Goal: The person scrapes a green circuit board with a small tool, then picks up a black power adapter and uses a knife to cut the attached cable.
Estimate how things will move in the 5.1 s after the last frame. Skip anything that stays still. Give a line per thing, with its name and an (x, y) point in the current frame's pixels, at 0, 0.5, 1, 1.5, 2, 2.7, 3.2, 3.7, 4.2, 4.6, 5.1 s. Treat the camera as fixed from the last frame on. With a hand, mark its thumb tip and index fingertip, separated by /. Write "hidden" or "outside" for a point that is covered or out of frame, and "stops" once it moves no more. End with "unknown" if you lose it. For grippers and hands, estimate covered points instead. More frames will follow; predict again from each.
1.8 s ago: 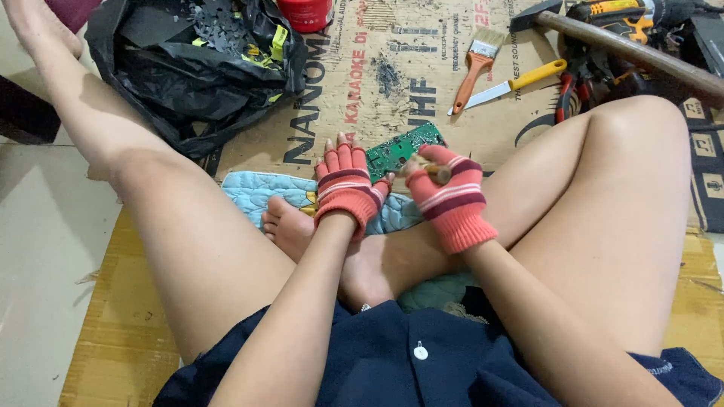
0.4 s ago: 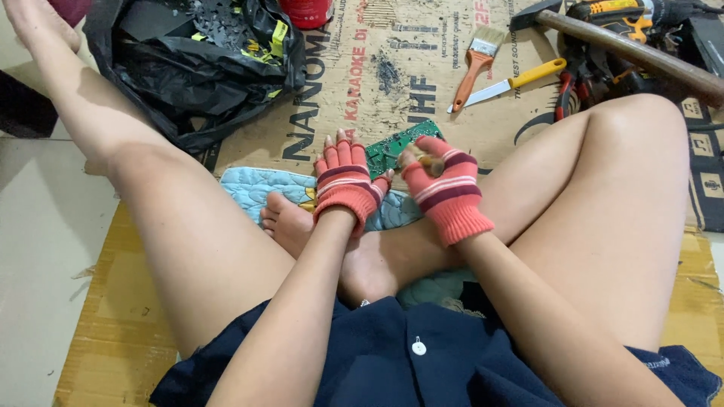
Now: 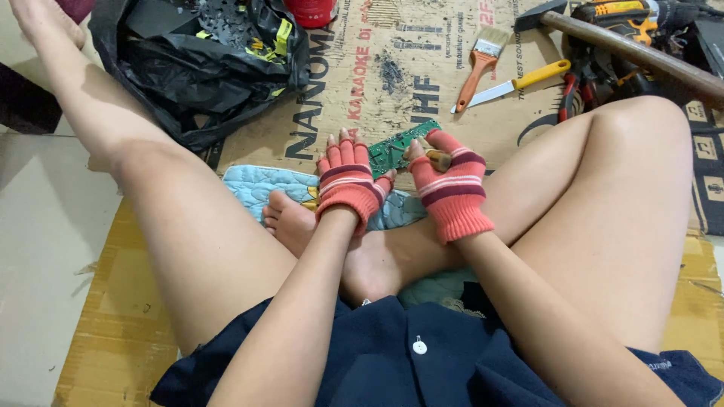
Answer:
small screwdriver with wrapped amber handle: (431, 156) (428, 158) (441, 150) (434, 152) (433, 154) (438, 155) (442, 152) (439, 151) (428, 157) (421, 154) (412, 155)
right hand: (411, 144)/(421, 136) (400, 153)/(412, 141) (422, 137)/(432, 132) (408, 135)/(420, 133) (410, 136)/(419, 131) (415, 143)/(424, 138) (422, 136)/(428, 128) (423, 135)/(432, 127) (401, 148)/(411, 139) (391, 153)/(396, 146) (391, 156)/(397, 144)

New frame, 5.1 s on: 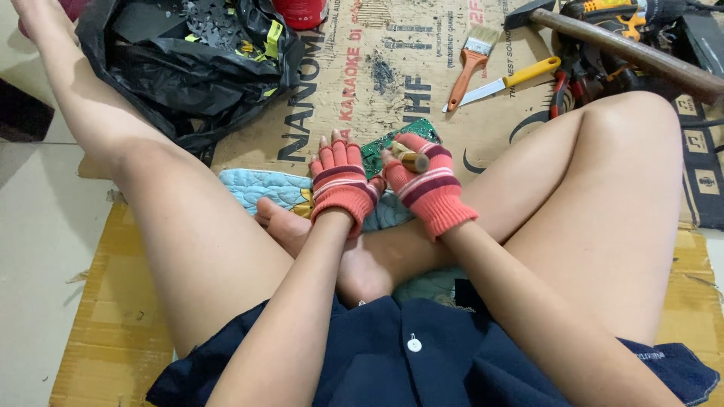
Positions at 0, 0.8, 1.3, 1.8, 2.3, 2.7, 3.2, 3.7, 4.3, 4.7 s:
small screwdriver with wrapped amber handle: (404, 155) (404, 157) (405, 156) (410, 154) (409, 155) (410, 155) (410, 154) (421, 147) (403, 158) (409, 155)
right hand: (382, 156)/(388, 143) (383, 162)/(388, 154) (386, 162)/(390, 150) (384, 156)/(394, 141) (383, 161)/(391, 149) (385, 158)/(390, 146) (383, 153)/(395, 142) (398, 138)/(411, 132) (374, 158)/(384, 144) (382, 154)/(391, 142)

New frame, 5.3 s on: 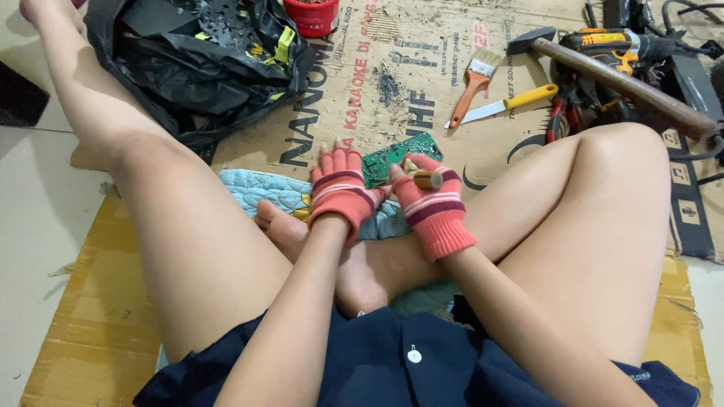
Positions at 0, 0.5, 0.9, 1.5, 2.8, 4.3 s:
green circuit board: (388, 159) (391, 158) (396, 160) (396, 172) (407, 173) (406, 166)
small screwdriver with wrapped amber handle: (415, 173) (405, 175) (407, 179) (419, 175) (498, 113) (513, 136)
left hand: (386, 193)/(354, 151) (364, 196)/(344, 165) (366, 199)/(350, 169) (362, 198)/(352, 167) (394, 196)/(383, 155) (372, 207)/(349, 134)
right hand: (391, 167)/(400, 159) (376, 169)/(387, 158) (382, 179)/(390, 164) (388, 173)/(394, 160) (516, 103)/(519, 96) (432, 153)/(444, 135)

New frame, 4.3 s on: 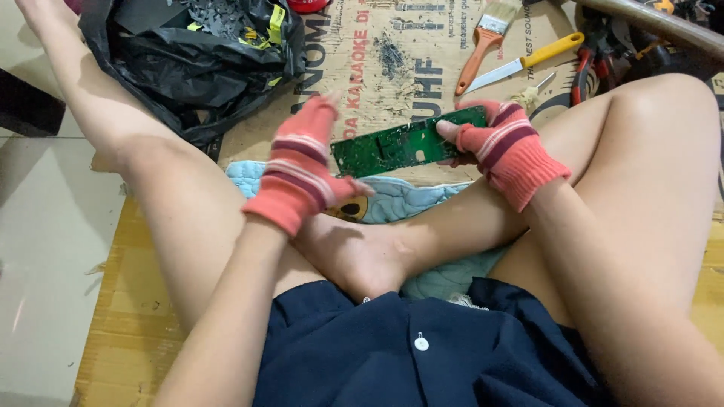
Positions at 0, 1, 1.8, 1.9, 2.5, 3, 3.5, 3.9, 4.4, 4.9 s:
green circuit board: (409, 144) (363, 153) (430, 170) (427, 168) (419, 163) (411, 161) (402, 189) (397, 170) (405, 160) (408, 156)
left hand: (373, 190)/(344, 115) (350, 187)/(349, 181) (346, 162)/(336, 172) (339, 159)/(331, 173) (324, 165)/(325, 167) (315, 154)/(321, 164) (328, 179)/(322, 167) (317, 181)/(314, 152) (330, 163)/(322, 140) (362, 177)/(355, 167)
right hand: (436, 127)/(449, 106) (389, 145)/(404, 139) (511, 151)/(482, 159) (517, 146)/(488, 155) (517, 126)/(485, 141) (511, 138)/(466, 140) (473, 205)/(454, 180) (484, 188)/(486, 111) (486, 168)/(483, 142) (494, 176)/(492, 152)

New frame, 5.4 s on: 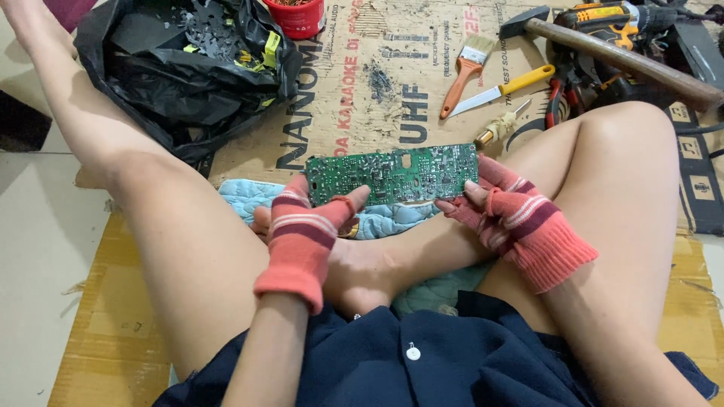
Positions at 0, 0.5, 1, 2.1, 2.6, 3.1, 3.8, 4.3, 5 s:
green circuit board: (393, 175) (389, 177) (390, 176) (400, 181) (397, 181) (402, 178) (389, 185) (440, 157) (714, 184)
left hand: (373, 192)/(348, 185) (375, 194)/(344, 188) (373, 196)/(337, 190) (368, 183)/(324, 181) (351, 173)/(319, 176) (328, 207)/(311, 209) (308, 177)/(295, 184) (370, 123)/(386, 136) outside/(701, 110)
right hand: (467, 181)/(465, 157) (461, 183)/(460, 157) (459, 183)/(458, 154) (455, 176)/(459, 159) (476, 162)/(471, 157) (486, 158)/(481, 155) (446, 179)/(440, 175) (535, 160)/(518, 161) outside

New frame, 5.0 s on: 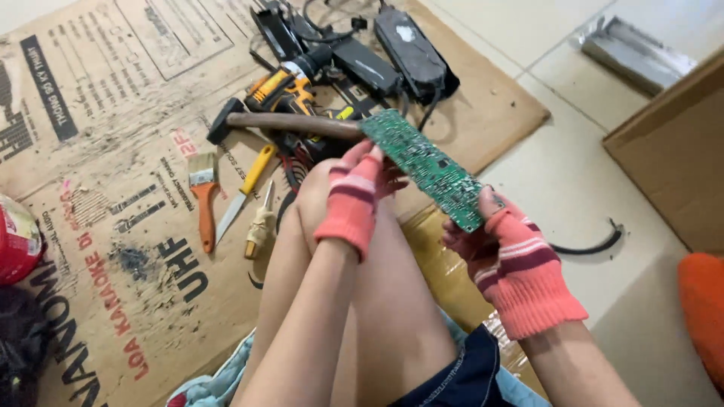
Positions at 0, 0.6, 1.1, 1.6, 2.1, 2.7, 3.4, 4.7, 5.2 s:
green circuit board: (424, 168) (490, 110) (496, 105) stops
slim black power adapter with cable: (364, 68) (364, 68) (364, 68) (364, 68) (364, 68) (362, 44) (388, 124) (386, 120) (382, 117)
left hand: (377, 147)/(369, 139) (443, 178)/(438, 176) (429, 175)/(430, 178) (366, 134)/(388, 122) (388, 145)/(412, 149) (383, 140)/(402, 158) (420, 165)/(419, 166) (416, 166)/(417, 166) (394, 178)/(404, 177)
right hand: (481, 189)/(479, 194) (528, 122)/(521, 132) (462, 145)/(457, 147) (370, 136)/(383, 139) (392, 88)/(393, 113) (403, 27)/(391, 34) (411, 198)/(405, 197) (382, 147)/(399, 147) (382, 139)/(400, 139)

